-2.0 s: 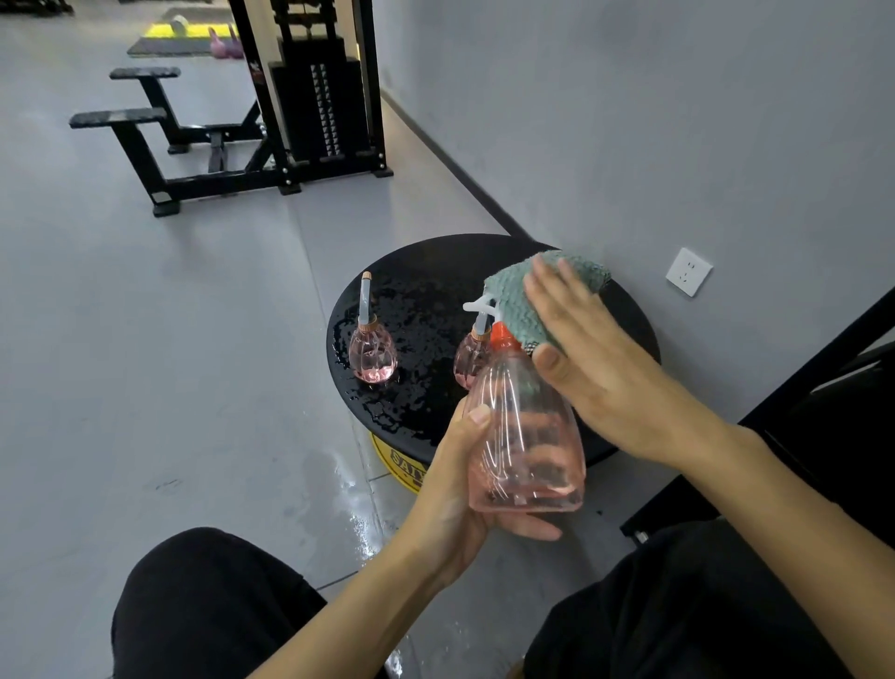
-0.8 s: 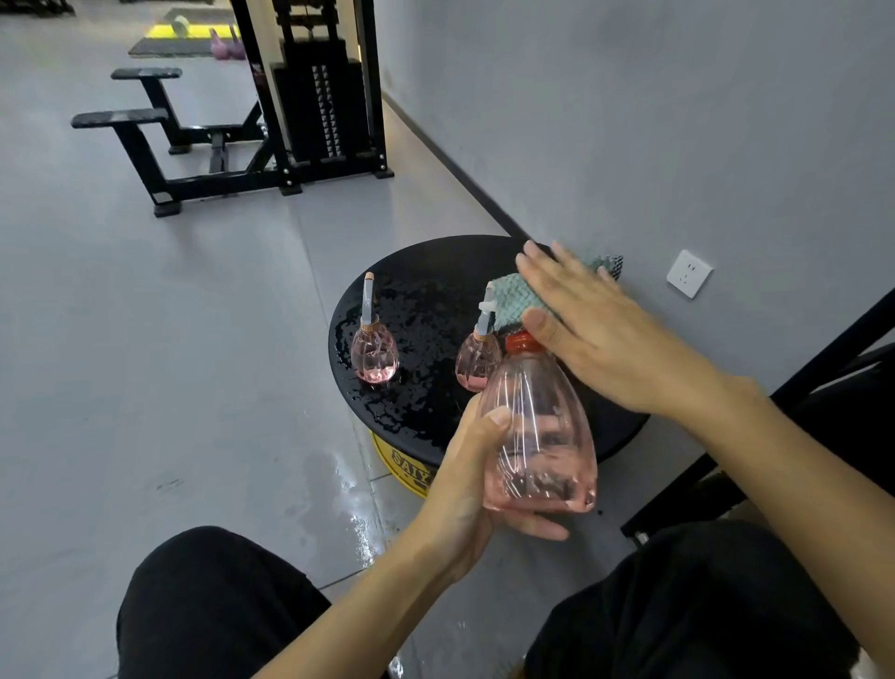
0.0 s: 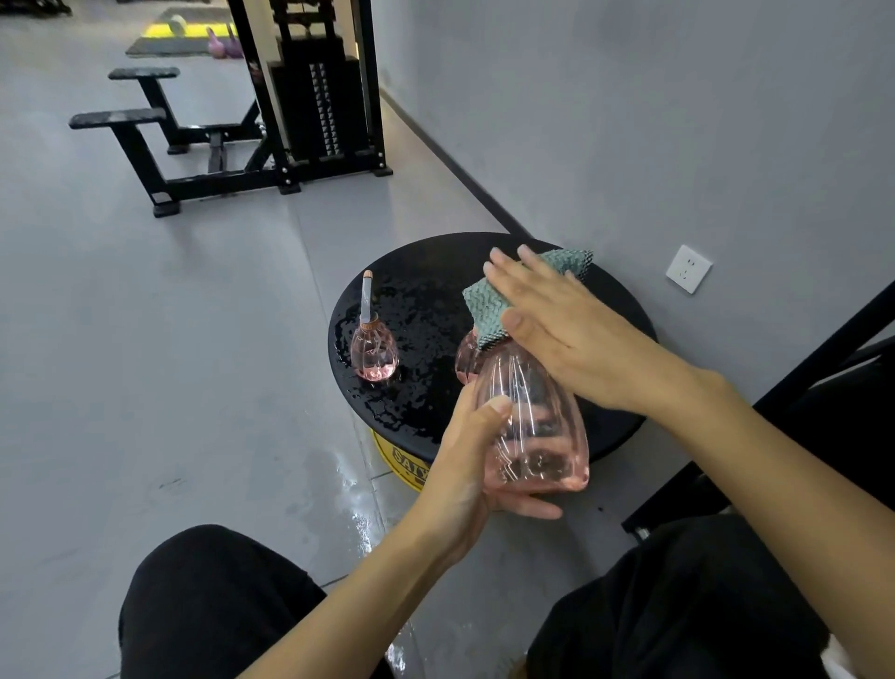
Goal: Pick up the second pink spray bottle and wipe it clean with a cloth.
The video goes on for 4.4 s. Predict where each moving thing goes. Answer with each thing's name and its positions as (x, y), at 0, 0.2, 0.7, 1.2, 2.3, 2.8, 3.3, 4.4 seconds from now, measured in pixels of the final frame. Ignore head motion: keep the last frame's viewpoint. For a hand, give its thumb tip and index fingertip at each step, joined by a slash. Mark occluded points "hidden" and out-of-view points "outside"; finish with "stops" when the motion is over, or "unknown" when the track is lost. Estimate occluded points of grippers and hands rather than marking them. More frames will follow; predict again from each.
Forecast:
pink spray bottle with red and white trigger: (526, 392) (509, 386) (523, 395) (531, 402) (489, 385) (484, 380) (491, 375) (505, 378)
green cleaning cloth: (517, 293) (511, 289) (529, 296) (542, 301) (498, 395) (500, 412) (506, 409) (505, 387)
left hand: (515, 402)/(526, 368) (492, 390)/(513, 366) (508, 404)/(527, 380) (513, 413)/(530, 383) (447, 370)/(508, 369) (444, 360)/(512, 363) (454, 353)/(496, 352) (460, 368)/(513, 367)
right hand: (504, 311)/(486, 262) (508, 337)/(487, 277) (536, 331)/(512, 277) (548, 314)/(531, 278) (495, 410)/(473, 366) (472, 432)/(475, 338) (499, 413)/(489, 330) (497, 375)/(486, 306)

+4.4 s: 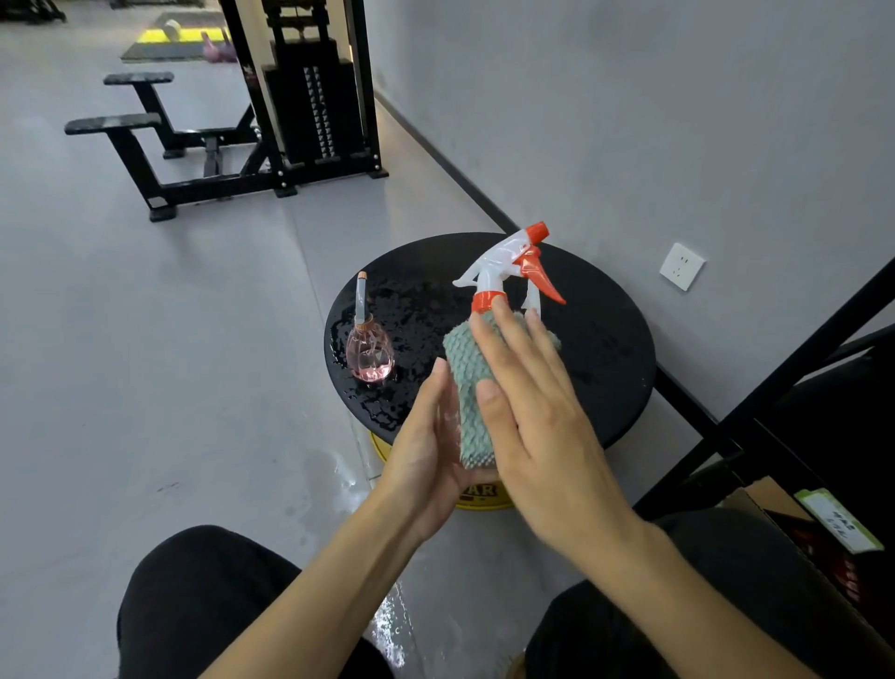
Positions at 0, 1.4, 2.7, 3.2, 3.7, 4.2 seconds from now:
pink spray bottle with red and white trigger: (494, 375) (471, 362) (481, 377) (474, 381) (475, 384) (468, 387)
green cleaning cloth: (492, 384) (482, 405) (483, 377) (480, 378) (475, 386) (469, 391)
left hand: (450, 366)/(502, 364) (426, 354)/(483, 355) (440, 368)/(492, 363) (436, 373)/(491, 375) (434, 374)/(485, 365) (426, 380)/(479, 374)
right hand: (483, 371)/(473, 304) (473, 413)/(466, 331) (481, 360)/(483, 291) (478, 365)/(477, 301) (471, 365)/(465, 307) (466, 380)/(461, 312)

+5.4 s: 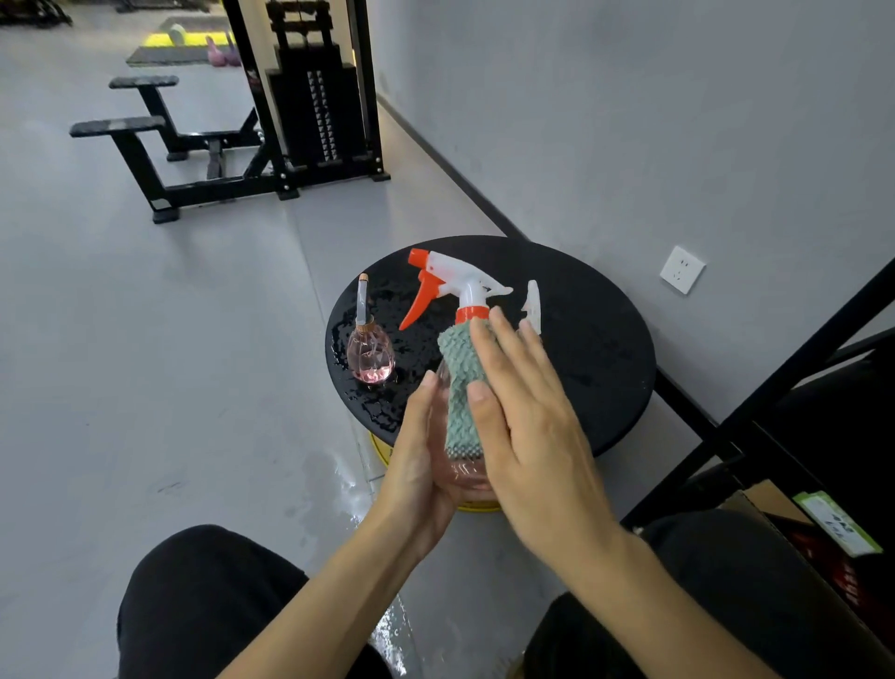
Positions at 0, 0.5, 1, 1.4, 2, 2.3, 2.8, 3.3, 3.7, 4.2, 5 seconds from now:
pink spray bottle with red and white trigger: (473, 386) (478, 391) (486, 405) (490, 418) (490, 409) (499, 414) (504, 414) (509, 417) (500, 415) (507, 416) (497, 408)
green cleaning cloth: (477, 388) (478, 381) (483, 279) (467, 317) (462, 304) (473, 296) (472, 298) (474, 298) (465, 312) (472, 312) (500, 317)
left hand: (440, 375)/(492, 372) (441, 378)/(495, 382) (445, 384)/(520, 414) (455, 390)/(523, 418) (453, 384)/(523, 402) (461, 388)/(528, 405) (467, 391)/(530, 404) (470, 391)/(534, 408) (476, 388)/(512, 383) (469, 395)/(534, 397) (453, 389)/(523, 401)
right hand: (474, 379)/(474, 310) (474, 377)/(467, 317) (490, 281)/(479, 232) (437, 341)/(440, 273) (437, 329)/(436, 254) (438, 327)/(443, 255) (440, 334)/(441, 262) (438, 334)/(451, 253) (428, 366)/(428, 288) (431, 365)/(441, 279) (450, 400)/(481, 287)

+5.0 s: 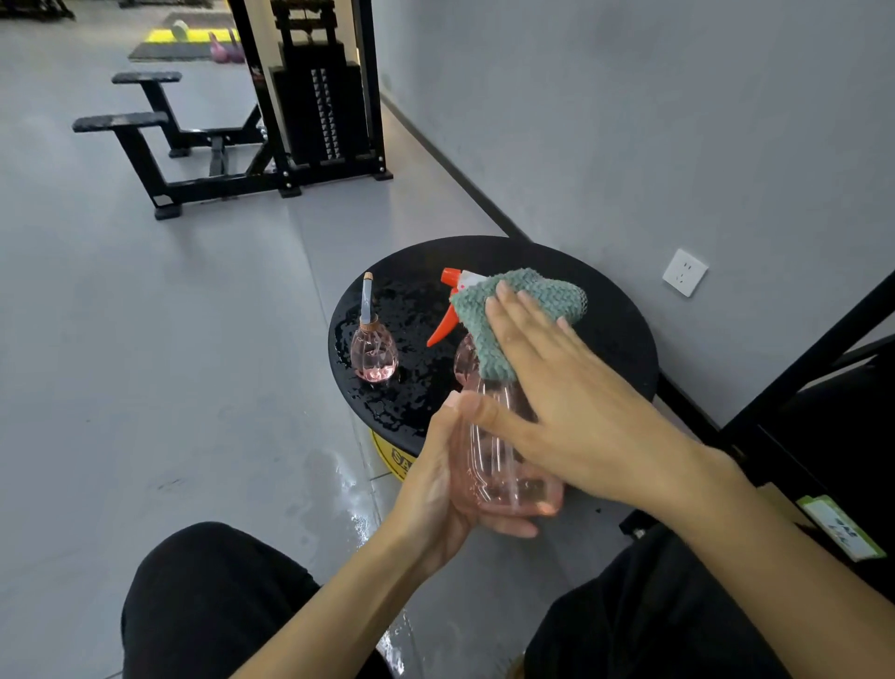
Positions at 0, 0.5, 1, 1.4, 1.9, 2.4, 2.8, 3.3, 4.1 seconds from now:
pink spray bottle with red and white trigger: (505, 409) (508, 411) (513, 414) (507, 418) (509, 418) (507, 416) (504, 419) (509, 428) (514, 427)
green cleaning cloth: (512, 318) (514, 320) (502, 320) (495, 326) (492, 329) (495, 320) (500, 326) (506, 334) (494, 335)
left hand: (462, 390)/(531, 402) (479, 382)/(530, 394) (470, 396)/(529, 400) (467, 397)/(525, 391) (468, 395)/(526, 389) (464, 397)/(528, 400) (520, 468)/(542, 432) (527, 477)/(541, 436) (532, 477)/(545, 435)
right hand: (462, 400)/(491, 287) (462, 406)/(490, 287) (450, 393)/(469, 285) (434, 398)/(454, 290) (423, 406)/(445, 297) (455, 351)/(451, 287) (472, 368)/(454, 310) (471, 377)/(462, 314) (455, 376)/(435, 322)

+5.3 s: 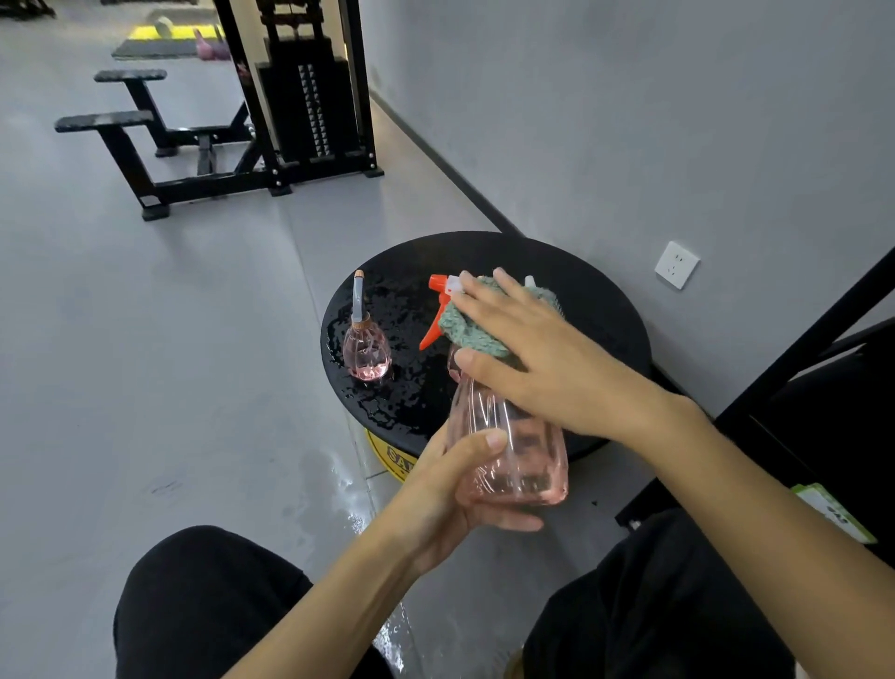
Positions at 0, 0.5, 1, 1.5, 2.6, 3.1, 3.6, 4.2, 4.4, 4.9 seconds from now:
pink spray bottle with red and white trigger: (505, 406) (474, 393) (474, 391) (480, 394) (476, 389) (470, 390) (472, 398) (467, 395) (472, 403) (474, 406)
green cleaning cloth: (496, 318) (491, 362) (479, 398) (484, 400) (483, 422) (475, 420) (480, 428) (471, 435) (471, 385) (480, 383)
left hand: (524, 446)/(528, 406) (451, 402)/(509, 384) (401, 366)/(494, 366) (434, 378)/(501, 376) (438, 376)/(497, 386) (427, 380)/(487, 386) (431, 386)/(498, 392) (423, 383)/(487, 398) (432, 388)/(490, 399) (437, 389)/(497, 397)
right hand: (459, 349)/(452, 284) (472, 414)/(450, 340) (475, 399)/(455, 326) (475, 397)/(465, 321) (456, 457)/(442, 369) (455, 452)/(452, 361) (460, 457)/(461, 368) (449, 468)/(447, 376) (468, 392)/(462, 316) (483, 382)/(481, 315)

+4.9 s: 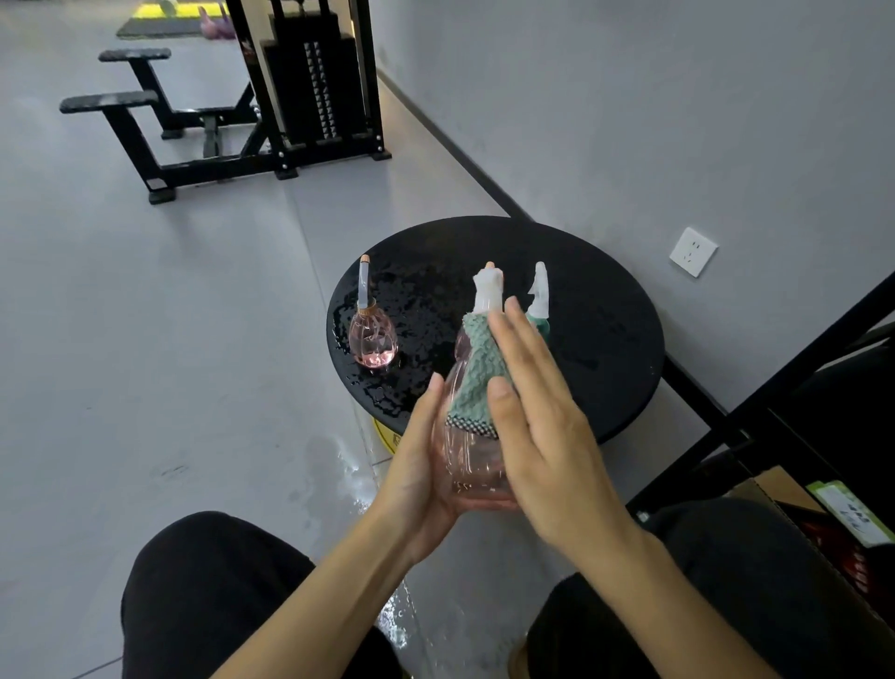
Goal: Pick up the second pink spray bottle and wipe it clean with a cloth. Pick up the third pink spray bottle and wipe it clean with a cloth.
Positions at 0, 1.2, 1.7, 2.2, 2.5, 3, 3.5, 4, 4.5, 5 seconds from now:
pink spray bottle with red and white trigger: (482, 398) (425, 352) (431, 334) (424, 326) stops
green cleaning cloth: (489, 374) (486, 375) (488, 377) (492, 382) (498, 379) (525, 364) (539, 358) (493, 317) (483, 306) (497, 334)
pink spray bottle with grey and peach trigger: hidden (479, 320) (479, 320) (479, 320) (479, 320) (487, 345) (482, 345) (483, 335) (489, 352) (502, 375)
left hand: (444, 379)/(507, 388) (434, 381)/(421, 350) (437, 366)/(423, 323) (433, 346)/(405, 315) (465, 342)/(454, 309) (491, 385)/(477, 331) (497, 382)/(480, 350) (483, 328)/(498, 340) (443, 311)/(511, 322) (453, 334)/(530, 343)
right hand: (493, 373)/(491, 302) (494, 377)/(480, 339) (497, 382)/(482, 346) (498, 385)/(483, 352) (505, 380)/(491, 346) (530, 365)/(518, 334) (546, 357)/(535, 328) (505, 337)/(488, 290) (490, 318)/(474, 270) (504, 355)/(488, 290)

